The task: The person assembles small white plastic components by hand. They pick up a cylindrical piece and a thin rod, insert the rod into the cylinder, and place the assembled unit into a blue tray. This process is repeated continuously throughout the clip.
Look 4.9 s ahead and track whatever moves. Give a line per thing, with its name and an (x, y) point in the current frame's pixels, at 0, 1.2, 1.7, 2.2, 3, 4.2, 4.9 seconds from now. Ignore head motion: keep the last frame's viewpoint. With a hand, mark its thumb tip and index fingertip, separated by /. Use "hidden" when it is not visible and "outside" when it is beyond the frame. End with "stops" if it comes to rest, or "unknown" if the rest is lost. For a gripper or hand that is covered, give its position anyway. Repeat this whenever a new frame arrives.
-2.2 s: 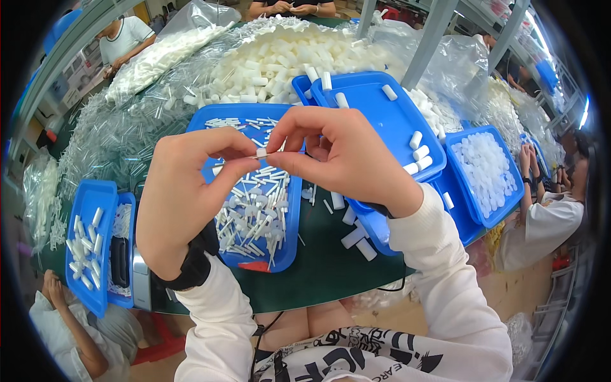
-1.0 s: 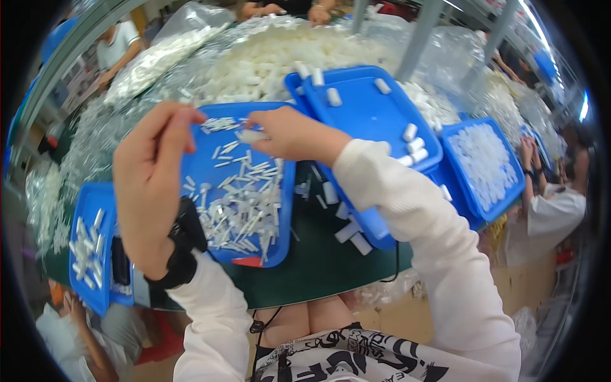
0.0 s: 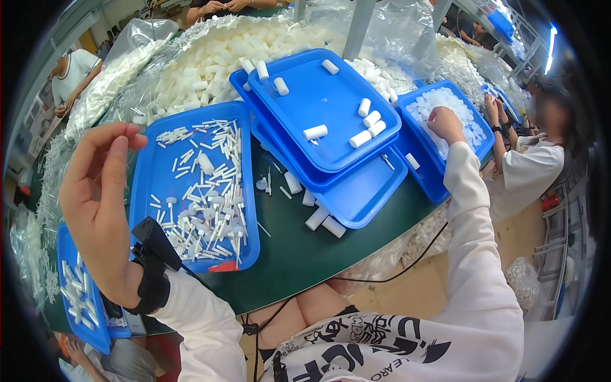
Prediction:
thin white rod with red wire: hidden (241, 156) (240, 153) (258, 139) (247, 133) hidden hidden
translucent round cap: hidden (254, 152) (271, 149) (278, 133) (280, 120) hidden hidden
left hand: (120, 144)/(129, 133) (218, 167)/(223, 159) (226, 165)/(228, 132) (226, 158)/(228, 136) (62, 193)/(68, 156) (28, 242)/(45, 224) (164, 166)/(165, 142)
right hand: (431, 122)/(432, 119) (261, 172)/(246, 137) (272, 175)/(267, 126) (274, 149)/(266, 112) (275, 142)/(272, 111) (190, 136)/(192, 132) (189, 143)/(197, 165)

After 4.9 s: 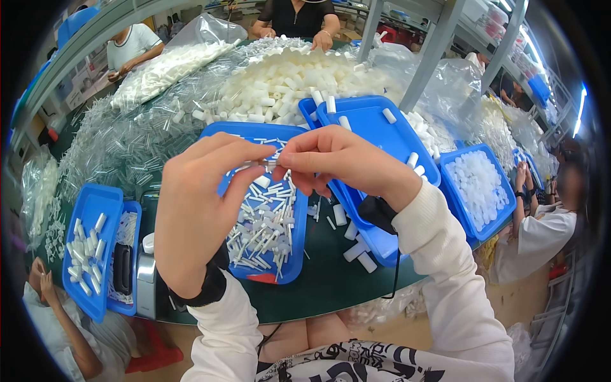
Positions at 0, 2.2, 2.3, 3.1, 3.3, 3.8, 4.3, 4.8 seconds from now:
thin white rod with red wire: (267, 163) (227, 155) (228, 155) (167, 146) (154, 145) (212, 168) (298, 171) hidden
translucent round cap: hidden hidden hidden hidden hidden (421, 195) (359, 163) (362, 166)
left hand: (253, 172)/(261, 151) (209, 167)/(207, 157) (211, 166)/(208, 158) (148, 166)/(132, 152) (135, 167)/(128, 125) (174, 168)/(165, 95) (279, 179)/(306, 136) (309, 180)/(317, 171)
right hand: (282, 159)/(279, 179) (467, 177)/(468, 173) (471, 184)/(473, 180) (472, 207)/(477, 207) (475, 202)/(479, 204) (417, 197)/(428, 160) (355, 189)/(347, 148) (369, 195)/(365, 148)

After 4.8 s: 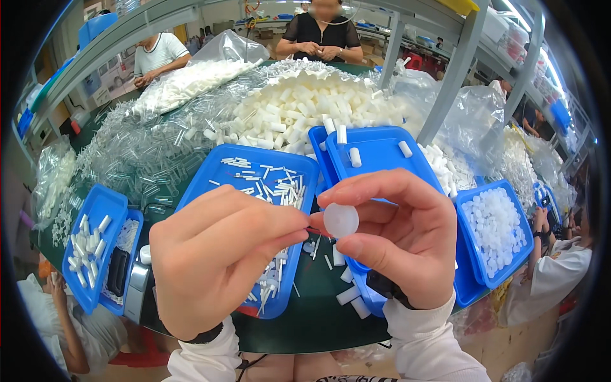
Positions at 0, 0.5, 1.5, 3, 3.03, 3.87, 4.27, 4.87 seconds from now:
thin white rod with red wire: hidden hidden (301, 212) (261, 228) (262, 244) hidden hidden hidden
translucent round cap: (341, 220) (330, 221) (351, 224) (277, 232) (272, 236) hidden hidden hidden
left hand: (281, 228)/(288, 220) (271, 236)/(281, 225) (281, 226)/(293, 201) (51, 270)/(67, 217) (56, 267)/(72, 213) (84, 284)/(95, 238) unknown
right hand: (344, 255)/(348, 197) (334, 251)/(335, 198) (344, 254)/(355, 202) (284, 238)/(281, 224) (276, 245)/(273, 232) (262, 250)/(258, 243) (269, 232)/(265, 227) (258, 223)/(257, 217)

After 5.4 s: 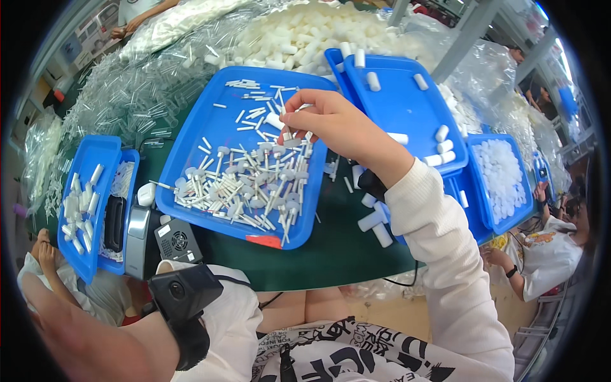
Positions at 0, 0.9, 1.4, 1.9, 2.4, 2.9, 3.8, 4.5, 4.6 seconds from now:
white rod with round cap attached: hidden (341, 247) (283, 260) (287, 270) (287, 263) (287, 256) (297, 250) (301, 244) (302, 248)
left hand: (95, 247)/(122, 160) (321, 261)/(322, 242) (268, 256)/(264, 245) (273, 271)/(268, 266) (281, 263)/(280, 245) (271, 260)/(268, 252) (280, 261)/(274, 252) (286, 250)/(278, 247) (288, 253)/(279, 249)
right hand: (284, 121)/(286, 122) (348, 252)/(345, 243) (317, 265)/(320, 256) (172, 119)/(170, 119) (169, 108)/(170, 101) (142, 293)/(142, 285) (248, 375)/(236, 365) (341, 256)/(336, 232) (337, 256)/(334, 231)

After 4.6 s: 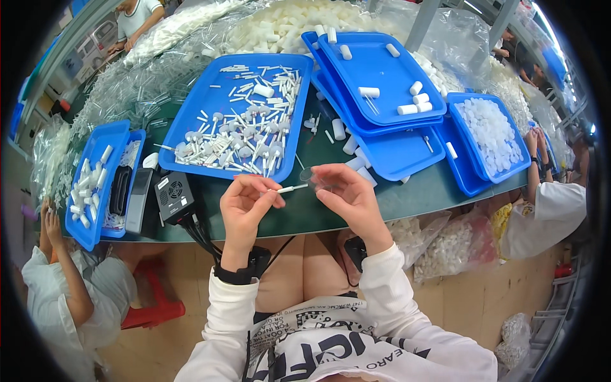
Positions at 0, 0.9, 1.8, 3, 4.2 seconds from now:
white rod with round cap attached: (286, 189) (298, 195) (295, 192) (287, 196) (291, 191)
clear tube: (319, 180) (317, 192) (317, 190) (316, 167) (313, 170)
left hand: (274, 195)/(264, 190) (284, 203)/(281, 184) (283, 200)/(277, 185) (279, 204)/(276, 187) (282, 203)/(280, 190)
right hand: (320, 195)/(316, 171) (314, 205)/(324, 182) (314, 201)/(320, 183) (323, 174)/(328, 162) (351, 174)/(360, 153)

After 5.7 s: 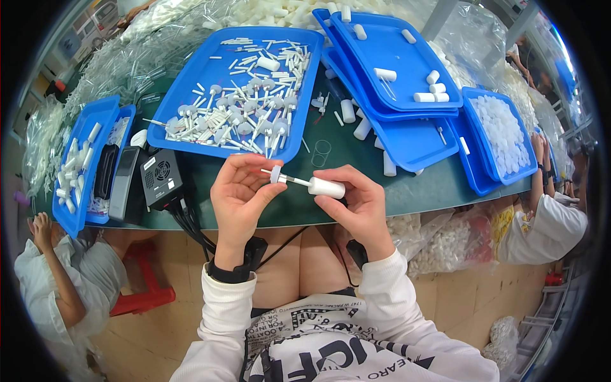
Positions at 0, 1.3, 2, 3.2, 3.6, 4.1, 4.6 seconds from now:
white rod with round cap attached: (291, 180) (286, 182) (297, 183) (295, 187) (295, 186) (292, 183) (279, 190)
left hand: (281, 184)/(264, 160) (277, 185)/(263, 173) (288, 189)/(282, 173) (291, 197)/(289, 176) (291, 197)/(291, 174) (284, 195)/(281, 169) (274, 196)/(269, 177)

